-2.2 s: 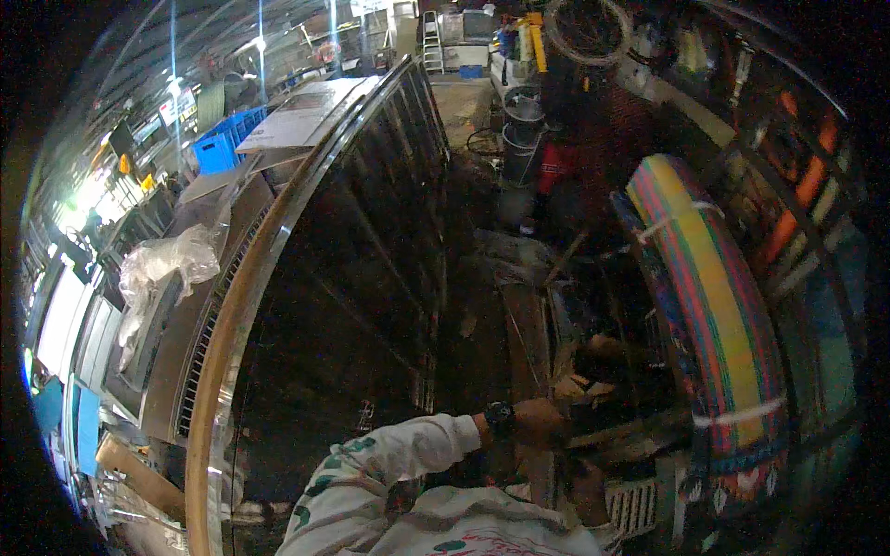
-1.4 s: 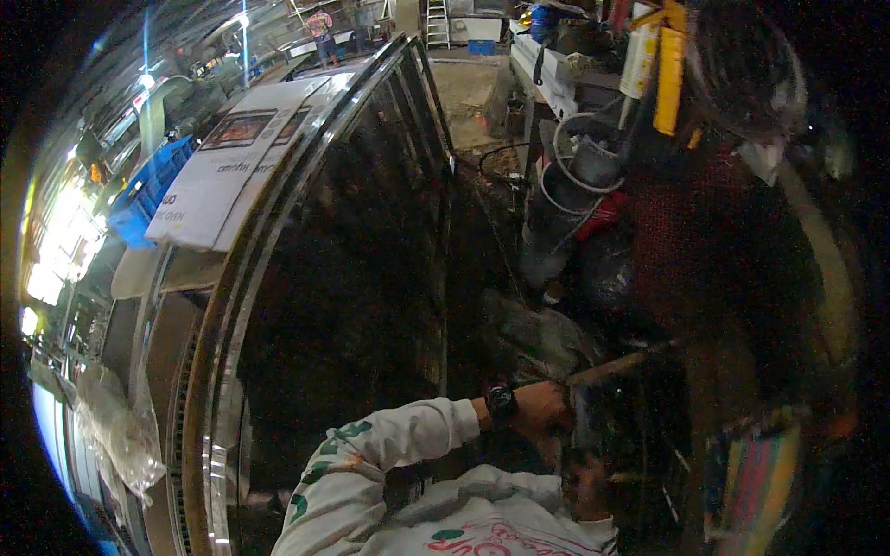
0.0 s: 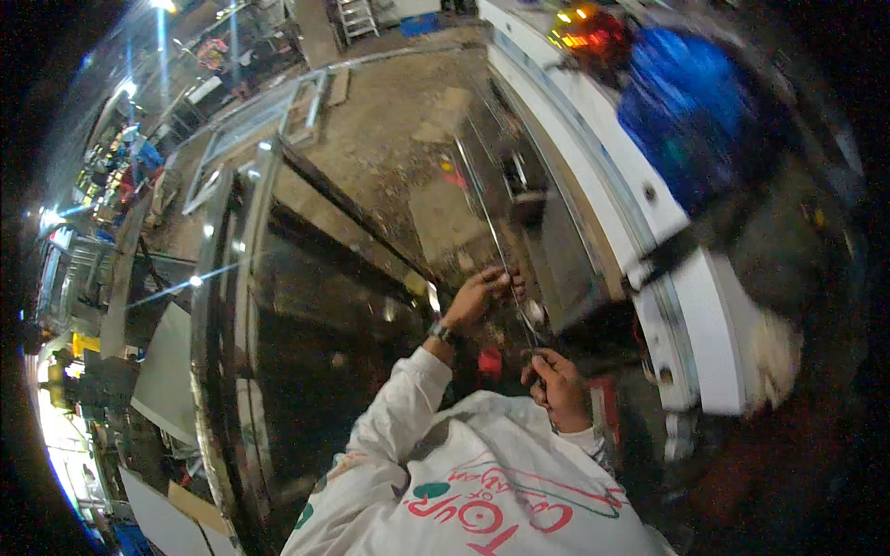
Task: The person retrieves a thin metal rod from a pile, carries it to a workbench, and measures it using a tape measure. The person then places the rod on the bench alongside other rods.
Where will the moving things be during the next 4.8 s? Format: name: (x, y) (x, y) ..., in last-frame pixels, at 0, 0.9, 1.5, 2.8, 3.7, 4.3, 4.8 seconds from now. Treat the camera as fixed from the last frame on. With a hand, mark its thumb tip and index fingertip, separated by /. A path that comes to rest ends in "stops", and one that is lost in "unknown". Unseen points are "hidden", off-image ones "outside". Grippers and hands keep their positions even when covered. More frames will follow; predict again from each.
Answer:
thin metal rod: (503, 261) (390, 107) (274, 113) (154, 174) (106, 225) (97, 279) (93, 335)
left hand: (507, 272)/(515, 267) (395, 115)/(389, 106) (269, 114)/(269, 121) (158, 166)/(159, 169) (109, 215)/(109, 216) (97, 283)/(96, 287) (84, 347)/(85, 348)
right hand: (538, 356)/(529, 356) (400, 111)/(404, 117) (285, 101)/(290, 102) (161, 154)/(163, 153) (113, 199)/(111, 201) (100, 261)/(99, 264) (94, 296)/(94, 299)

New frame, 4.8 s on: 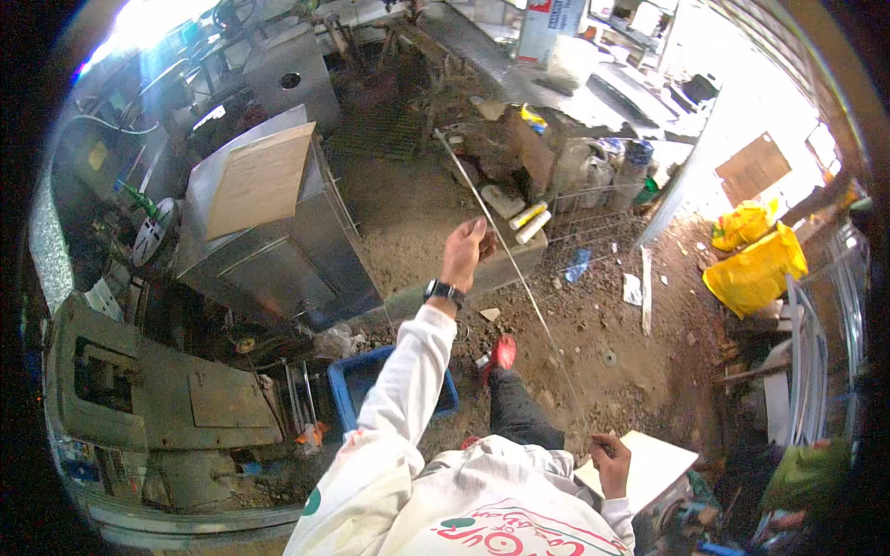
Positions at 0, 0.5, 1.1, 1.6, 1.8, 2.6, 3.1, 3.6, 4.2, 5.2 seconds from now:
thin metal rod: (530, 296) (536, 191) (499, 196) (517, 181) (510, 207) (497, 200) (475, 198) (467, 192) (510, 170) (481, 107)
left hand: (480, 220)/(486, 223) (457, 119)/(459, 126) (434, 69)/(421, 74) (480, 65)/(471, 72) (482, 57)/(477, 59) (476, 58)/(466, 60) (473, 58)/(464, 59) (472, 55)/(464, 58) (475, 58)/(467, 62) (391, 88)/(390, 94)
right hand: (591, 448)/(593, 438) (573, 279)/(572, 277) (568, 314)/(567, 319) (585, 290)/(586, 298) (575, 296)/(577, 305) (550, 268)/(552, 277) (519, 272)/(519, 282) (513, 270)/(514, 280) (574, 230)/(577, 240) (484, 109)/(489, 115)

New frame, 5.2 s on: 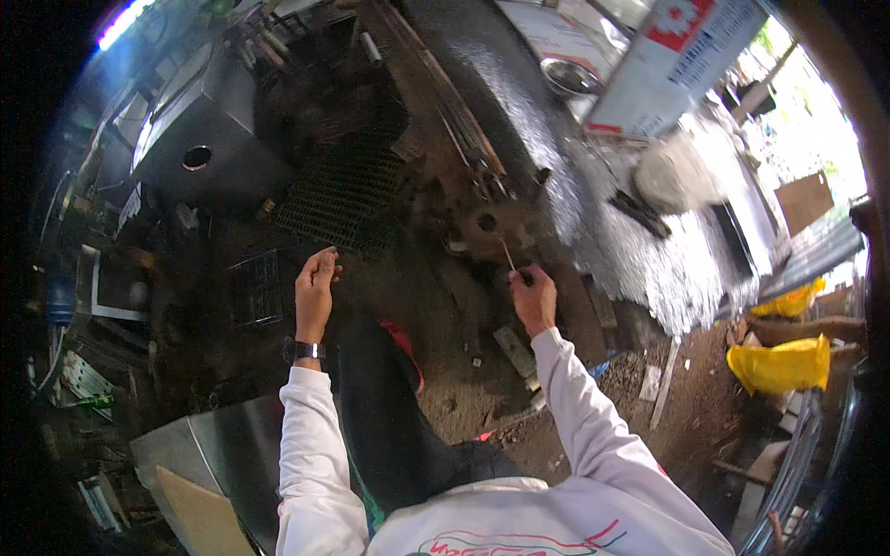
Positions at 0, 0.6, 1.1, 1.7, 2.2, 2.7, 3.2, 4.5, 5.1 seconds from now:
thin metal rod: (509, 257) (538, 316) (532, 344) (539, 349) (546, 354) (533, 366) (533, 340) (518, 336) (483, 199)
left hand: (327, 254)/(332, 248) (378, 179)/(374, 172) (434, 121)/(418, 82) (426, 121)/(419, 90) (413, 134)/(424, 107) (422, 136)/(426, 109) (433, 123)/(422, 95) (424, 121)/(414, 86) (424, 122)/(427, 91)
right hand: (514, 269)/(521, 277) (539, 331)/(536, 326) (530, 358)/(533, 358) (541, 368)/(541, 365) (543, 369)/(548, 368) (542, 371)/(541, 361) (536, 348)/(538, 343) (519, 339)/(528, 334) (466, 185)/(486, 193)

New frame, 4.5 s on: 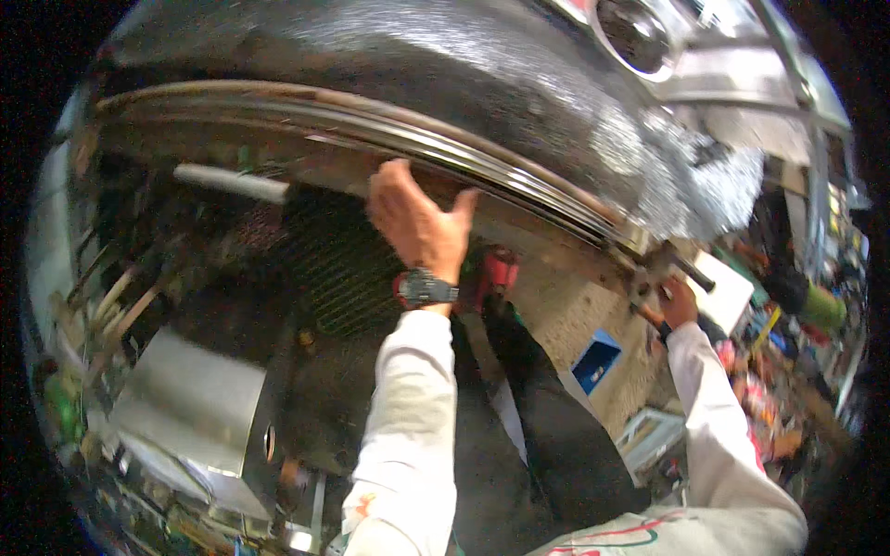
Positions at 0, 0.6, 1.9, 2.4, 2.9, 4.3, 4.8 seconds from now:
thin metal rod: (651, 282) (622, 256) (626, 250) (620, 245) (599, 243) (658, 295) (658, 295)
rusty bender lever handle: (693, 271) (693, 271) (693, 271) (693, 271) (693, 271) (696, 293) (661, 332)
left hand: (467, 192)/(398, 159) (454, 184)/(413, 142) (471, 183)/(422, 142) (471, 182)/(427, 143) (458, 176)/(442, 101) (405, 165)/(416, 104) (429, 153)/(428, 92)
right hand: (654, 287)/(656, 277) (620, 276)/(637, 268) (634, 249)/(636, 278) (631, 249)/(640, 273) (624, 248)/(621, 271) (710, 286)/(683, 288) (688, 341)/(670, 328)

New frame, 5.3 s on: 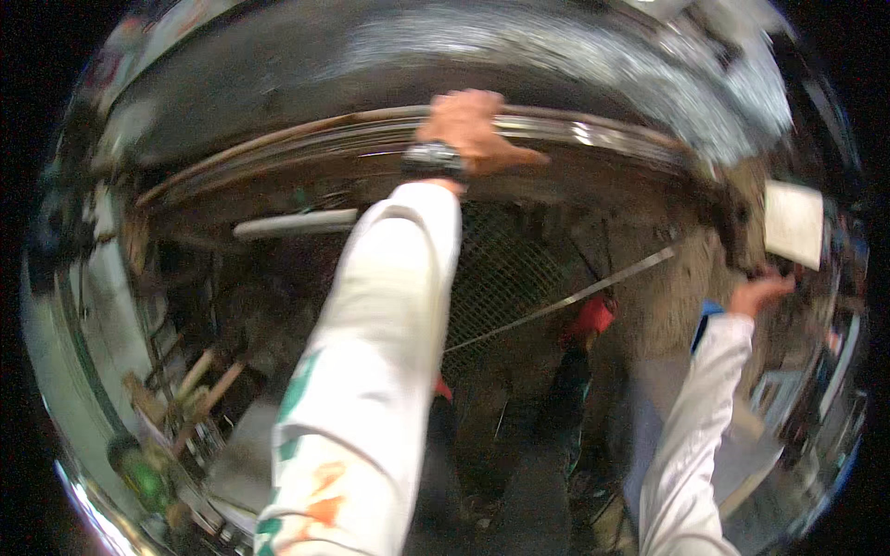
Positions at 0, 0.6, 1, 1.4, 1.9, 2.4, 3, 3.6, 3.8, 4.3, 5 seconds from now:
rusty bender lever handle: (762, 277) (759, 277) (758, 273) (756, 280) (752, 278) (762, 280) (762, 280) (761, 281) (759, 281) (759, 280) (749, 289)
left hand: (535, 162)/(488, 115) (562, 160)/(516, 106) (559, 164)/(513, 109) (554, 163)/(508, 110) (551, 164)/(506, 111) (551, 161)/(503, 103) (556, 161)/(509, 104) (554, 160)/(508, 104) (554, 160)/(508, 105) (554, 162)/(508, 106) (541, 168)/(497, 112)
right hand: (794, 277)/(774, 262) (792, 286)/(775, 275) (795, 280)/(773, 272) (790, 284)/(771, 280) (790, 286)/(769, 280) (792, 279)/(774, 270) (796, 283)/(778, 273) (791, 280)/(777, 270) (794, 279)/(778, 275) (795, 279)/(778, 273) (786, 296)/(768, 291)

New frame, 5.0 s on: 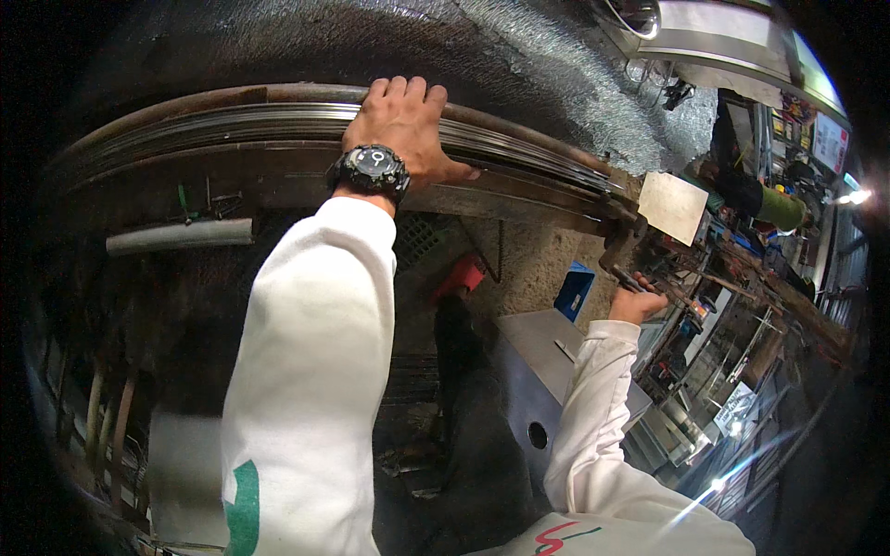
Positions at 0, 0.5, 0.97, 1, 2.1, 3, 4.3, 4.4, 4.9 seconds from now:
thin metal rod: hidden hidden hidden hidden hidden (473, 236) (459, 247) (454, 251) (526, 247)
rusty bender lever handle: (630, 284) (632, 282) (634, 279) (633, 280) (633, 277) (678, 217) (674, 209) stops
left hand: (464, 167)/(428, 94) (471, 170)/(433, 97) (470, 168)/(435, 95) (470, 168)/(435, 95) (466, 166)/(426, 90) (378, 162)/(372, 88) (434, 261)/(416, 248) (436, 263)/(418, 249) (547, 250)/(538, 245)
right hand: (665, 296)/(649, 288) (644, 280)/(646, 282) (669, 292)/(653, 282) (669, 292)/(653, 283) (664, 285)/(645, 263) (689, 206)/(674, 212) (596, 233)/(605, 225) (597, 228)/(603, 214) (629, 256)/(622, 252)

